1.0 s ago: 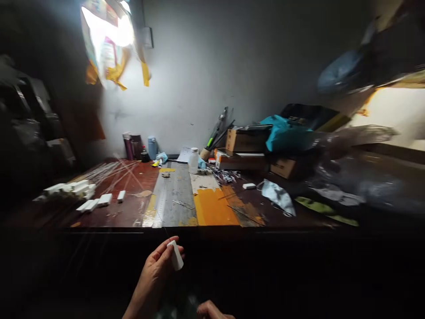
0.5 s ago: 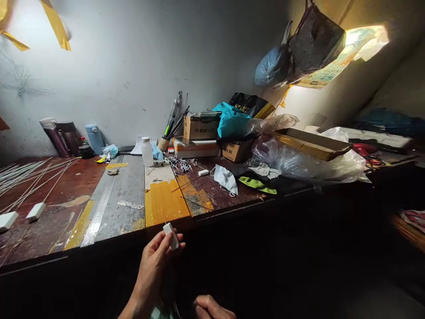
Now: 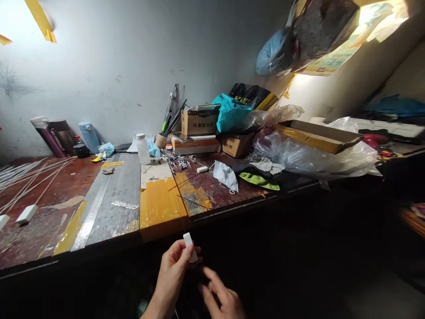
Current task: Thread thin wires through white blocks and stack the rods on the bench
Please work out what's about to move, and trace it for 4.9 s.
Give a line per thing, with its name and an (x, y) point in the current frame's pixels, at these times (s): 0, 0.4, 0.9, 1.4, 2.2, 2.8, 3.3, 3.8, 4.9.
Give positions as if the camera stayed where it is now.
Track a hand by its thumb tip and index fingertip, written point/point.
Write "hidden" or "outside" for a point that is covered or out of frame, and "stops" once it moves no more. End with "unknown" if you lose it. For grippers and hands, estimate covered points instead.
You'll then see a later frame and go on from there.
white rectangular block: (190, 248) (183, 238) (183, 241) (189, 239) (182, 249) (181, 244) (177, 240) (189, 242) (178, 239)
long thin wire: hidden hidden (189, 257) (185, 248) (177, 234) (176, 228) (171, 223) (184, 223) (173, 222)
left hand: (194, 243)/(195, 246) (187, 231)/(186, 240) (188, 233)/(185, 245) (193, 230)/(190, 242) (187, 240)/(181, 253) (187, 236)/(182, 248) (180, 232)/(182, 242) (194, 237)/(194, 247) (182, 232)/(182, 244)

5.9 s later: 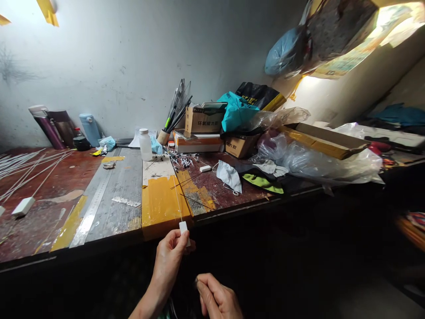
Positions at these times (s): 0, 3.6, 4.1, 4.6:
white rectangular block: (185, 234) (169, 239) (179, 235) hidden
long thin wire: (182, 219) (163, 223) (174, 212) hidden
left hand: (189, 230)/(190, 238) (172, 234)/(173, 243) (185, 237)/(189, 232) outside

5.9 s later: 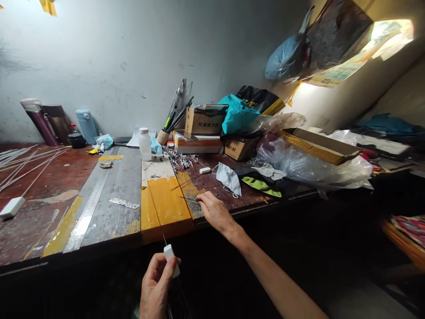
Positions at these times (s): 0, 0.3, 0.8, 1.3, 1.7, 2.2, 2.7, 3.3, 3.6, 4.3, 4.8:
white rectangular block: (171, 261) (171, 259) (175, 261) (177, 262) (185, 256) (190, 239) (189, 243) (192, 245) (194, 247) (211, 242) (192, 242)
long thin wire: (165, 242) (163, 242) (168, 243) (171, 244) (180, 239) (195, 255) (194, 260) (196, 262) (198, 266) (216, 266) (190, 231)
short dark rod: (194, 199) (187, 207) (185, 219) (185, 215) (188, 206) stops
left hand: (175, 256)/(176, 262) (174, 255)/(173, 259) (179, 257)/(178, 262) (181, 258)/(180, 260) (188, 251)/(188, 255) (194, 234)/(192, 241) (193, 237)/(191, 247) (197, 239)/(193, 248) (197, 240)/(194, 250) (213, 238)/(216, 242) (197, 239)/(196, 247)
right hand: (201, 202)/(194, 203) (199, 207)/(192, 208) (202, 217)/(192, 219) (202, 212)/(196, 215) (202, 205)/(196, 208) (202, 281)/(201, 291) (202, 284)/(202, 294) (202, 281)/(200, 292) (205, 291)/(208, 307) (208, 205)/(201, 202) (175, 188)/(180, 193)

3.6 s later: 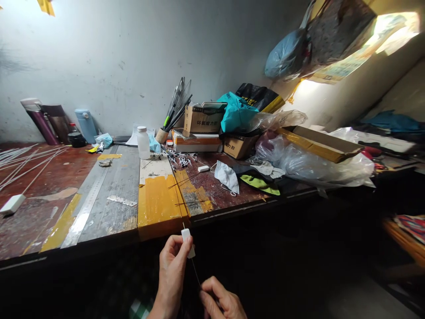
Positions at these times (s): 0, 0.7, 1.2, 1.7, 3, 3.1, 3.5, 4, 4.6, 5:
white rectangular block: (189, 243) (206, 238) (188, 239) (185, 233) (190, 227) (191, 215) (204, 242) (169, 253) (147, 246) (148, 246)
long thin wire: (193, 261) (209, 261) (186, 227) (190, 250) (187, 213) (186, 199) (217, 225) (179, 237) (153, 227) (153, 228)
left hand: (192, 236)/(190, 246) (207, 234)/(211, 238) (192, 236)/(192, 243) (187, 229)/(188, 235) (191, 222)/(194, 226) (192, 212)/(196, 215) (213, 240)/(206, 245) (176, 252)/(175, 257) (152, 240)/(155, 247) (151, 240)/(156, 244)
right hand: (199, 286)/(202, 302) (203, 202)/(197, 199) (172, 185)/(177, 190) (193, 232)/(198, 239) (210, 280)/(208, 287) (220, 262)/(214, 257) (245, 194)/(229, 187) (195, 208)/(189, 205) (160, 193)/(161, 195) (158, 195)/(162, 197)

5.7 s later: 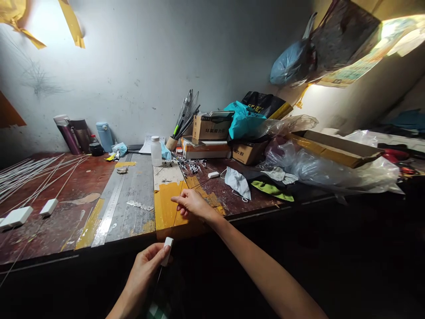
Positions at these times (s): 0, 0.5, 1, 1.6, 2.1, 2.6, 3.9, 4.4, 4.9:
white rectangular block: (167, 251) (142, 249) (65, 239) (91, 267) (95, 259) (91, 262) (171, 202) (199, 287) (178, 312)
long thin wire: (171, 232) (148, 229) (75, 219) (98, 243) (100, 241) (97, 241) (148, 226) (171, 272) (130, 261)
left hand: (170, 244)/(173, 250) (146, 246)/(149, 246) (72, 231)/(74, 244) (94, 253)/(95, 272) (98, 248)/(97, 264) (96, 247)/(97, 260) unknown
right hand: (170, 198)/(179, 203) (150, 197)/(158, 203) (117, 207)/(113, 201) (105, 223)/(108, 220) (105, 223)/(110, 225) (113, 217)/(102, 212) (191, 187)/(179, 191) (223, 310)/(213, 313) (203, 272)/(198, 271)

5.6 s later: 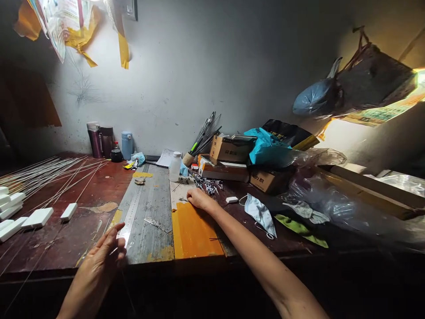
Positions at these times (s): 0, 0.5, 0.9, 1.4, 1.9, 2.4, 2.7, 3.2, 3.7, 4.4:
white rectangular block: hidden hidden hidden hidden hidden hidden hidden hidden outside (90, 256)
long thin wire: (127, 288) (114, 300) outside outside outside outside outside (157, 318) (204, 295) (101, 227)
left hand: (121, 231)/(123, 225) (119, 235)/(119, 234) (138, 250)/(137, 249) (139, 255)/(139, 256) (136, 255)/(137, 256) (134, 255)/(136, 256) (134, 253)/(137, 255) (156, 275)/(156, 280) outside/(208, 318) (96, 257)/(108, 240)
right hand: (184, 199)/(185, 196) (182, 192)/(179, 193) (141, 232)/(143, 230) (138, 239)/(140, 241) (138, 239)/(139, 244) (136, 239)/(137, 245) (133, 246)/(137, 245) (143, 250)/(150, 247) (199, 190)/(199, 191) (162, 229)/(162, 233)

